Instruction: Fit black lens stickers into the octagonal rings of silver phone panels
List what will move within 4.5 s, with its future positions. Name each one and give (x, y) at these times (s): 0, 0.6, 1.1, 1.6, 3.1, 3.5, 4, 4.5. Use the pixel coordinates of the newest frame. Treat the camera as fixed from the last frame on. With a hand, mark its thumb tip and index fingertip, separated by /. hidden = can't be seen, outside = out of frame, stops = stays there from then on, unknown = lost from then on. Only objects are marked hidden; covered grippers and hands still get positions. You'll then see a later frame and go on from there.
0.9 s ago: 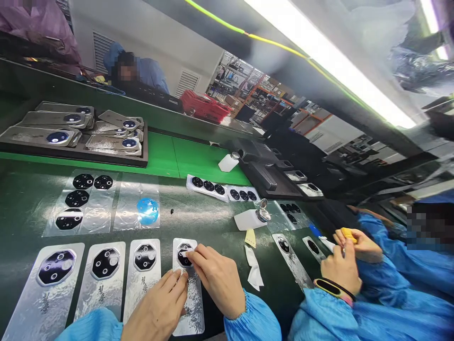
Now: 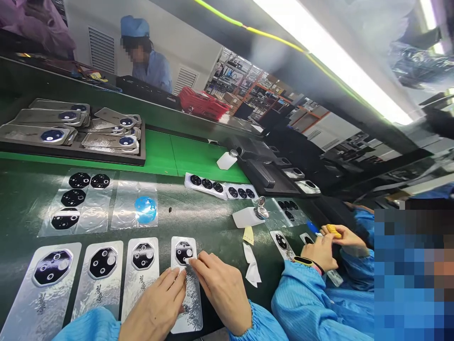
black tweezers with white wipe: (189, 260) (190, 260) (190, 259) (189, 259) (211, 215) (203, 256) (198, 257) (197, 257)
left hand: (180, 293)/(187, 280) (182, 294)/(187, 279) (182, 293)/(187, 280) (181, 293)/(186, 281) (193, 295)/(193, 280) stops
right hand: (195, 262)/(192, 264) (195, 262)/(191, 263) (195, 262)/(190, 263) (195, 261)/(190, 263) (210, 215)/(206, 213) (209, 263)/(200, 258) (206, 263)/(194, 260) (204, 262)/(195, 263)

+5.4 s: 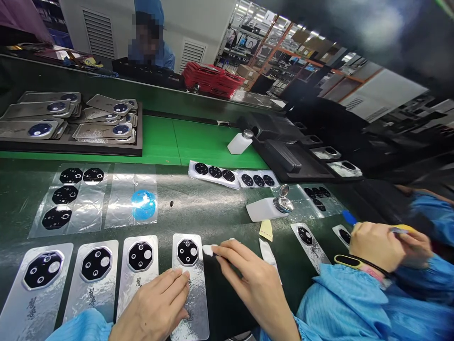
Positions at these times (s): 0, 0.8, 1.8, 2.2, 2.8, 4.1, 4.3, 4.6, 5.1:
black tweezers with white wipe: (211, 250) (215, 209) (215, 211) (215, 210) (220, 216) stops
silver phone back panel: (189, 285) (189, 285) (189, 285) (189, 285) (189, 285) (193, 271) (193, 271) (191, 272) (184, 280)
left hand: (191, 303)/(194, 285) (192, 306)/(193, 285) (188, 302)/(189, 285) (190, 299)/(188, 287) (192, 298)/(189, 287) (193, 297)/(194, 285) (192, 296)/(193, 284) (190, 294)/(193, 283) (186, 293)/(187, 279)
right hand: (222, 256)/(210, 252) (216, 209)/(212, 208) (220, 212)/(216, 209) (218, 214)/(213, 211) (192, 235)/(189, 238) (185, 220)/(194, 232) (184, 221)/(193, 233) (182, 223)/(191, 234) (173, 205)/(166, 206)

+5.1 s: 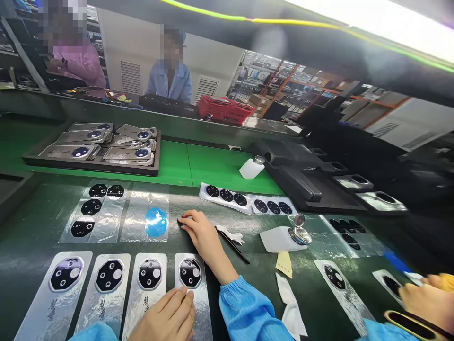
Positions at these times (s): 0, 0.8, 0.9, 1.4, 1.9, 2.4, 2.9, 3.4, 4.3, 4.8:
small black putty blob: (179, 221) (192, 331) (193, 332) (189, 272) (186, 272) (187, 270) (186, 268) (188, 268) (211, 267) outside
left hand: (194, 320)/(196, 305) (195, 337)/outside (194, 335)/outside (182, 320)/(195, 305) (186, 323)/(194, 306) (185, 324)/(195, 306) (184, 320)/(196, 300) (184, 321)/(197, 302) (186, 316)/(196, 301) outside
right hand: (185, 223)/(178, 224) (201, 337)/(191, 331) (202, 334)/(195, 335) (199, 270)/(191, 271) (203, 270)/(191, 272) (201, 266)/(191, 269) (199, 266)/(189, 269) (201, 264)/(190, 268) (216, 270)/(211, 275) unknown

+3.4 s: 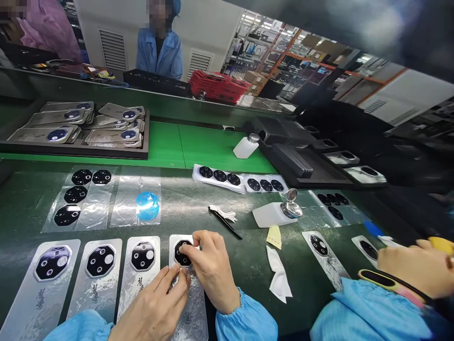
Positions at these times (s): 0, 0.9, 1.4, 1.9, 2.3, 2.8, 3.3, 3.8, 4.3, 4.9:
small black putty blob: (180, 249) (203, 247) (189, 327) (188, 318) (191, 302) (185, 260) (181, 260) (182, 259) (183, 258) (191, 256)
left hand: (178, 297)/(190, 279) (180, 293)/(190, 279) (190, 331)/(187, 335) (185, 305)/(180, 331) (188, 310)/(191, 313) (178, 305)/(191, 285) (177, 303)/(189, 286) stops
right hand: (193, 244)/(183, 249) (208, 249)/(203, 254) unknown

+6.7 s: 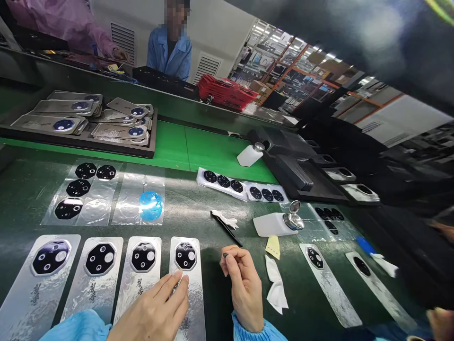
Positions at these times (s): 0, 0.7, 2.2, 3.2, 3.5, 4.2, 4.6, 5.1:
small black putty blob: (225, 256) (232, 260) (143, 268) (140, 268) (140, 266) (147, 258) (134, 258) (138, 255)
left hand: (181, 302)/(191, 288) (183, 298)/(191, 289) (122, 306)/(141, 287) (122, 303)/(140, 285) (121, 304)/(140, 286) stops
right hand: (230, 255)/(226, 258) (235, 261)/(231, 262) (153, 266)/(144, 266) (152, 264)/(144, 266) (154, 262)/(144, 265) (155, 256)/(148, 261) (147, 253)/(137, 259) (149, 253)/(138, 257)

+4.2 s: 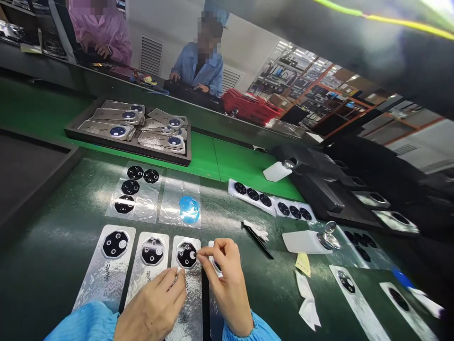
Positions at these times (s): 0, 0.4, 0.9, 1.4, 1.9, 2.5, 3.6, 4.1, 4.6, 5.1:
small black putty blob: (197, 254) (183, 253) (187, 250) (186, 252) (190, 261) (152, 260) (149, 260) (146, 250) stops
left hand: (174, 291)/(186, 282) (174, 290)/(185, 283) (175, 290)/(185, 282) (173, 289)/(185, 284) (174, 294)/(186, 283) (136, 296)/(154, 281) (137, 294)/(153, 282) (139, 294)/(153, 287) (143, 291)/(153, 289) (140, 291)/(151, 288)
right hand: (204, 253)/(198, 256) (195, 250)/(186, 254) (197, 250)/(187, 252) (195, 250)/(185, 253) (198, 261)/(194, 264) (163, 259)/(154, 262) (163, 257)/(154, 261) (155, 248)/(148, 252) (159, 250)/(148, 253) (158, 251)/(148, 254)

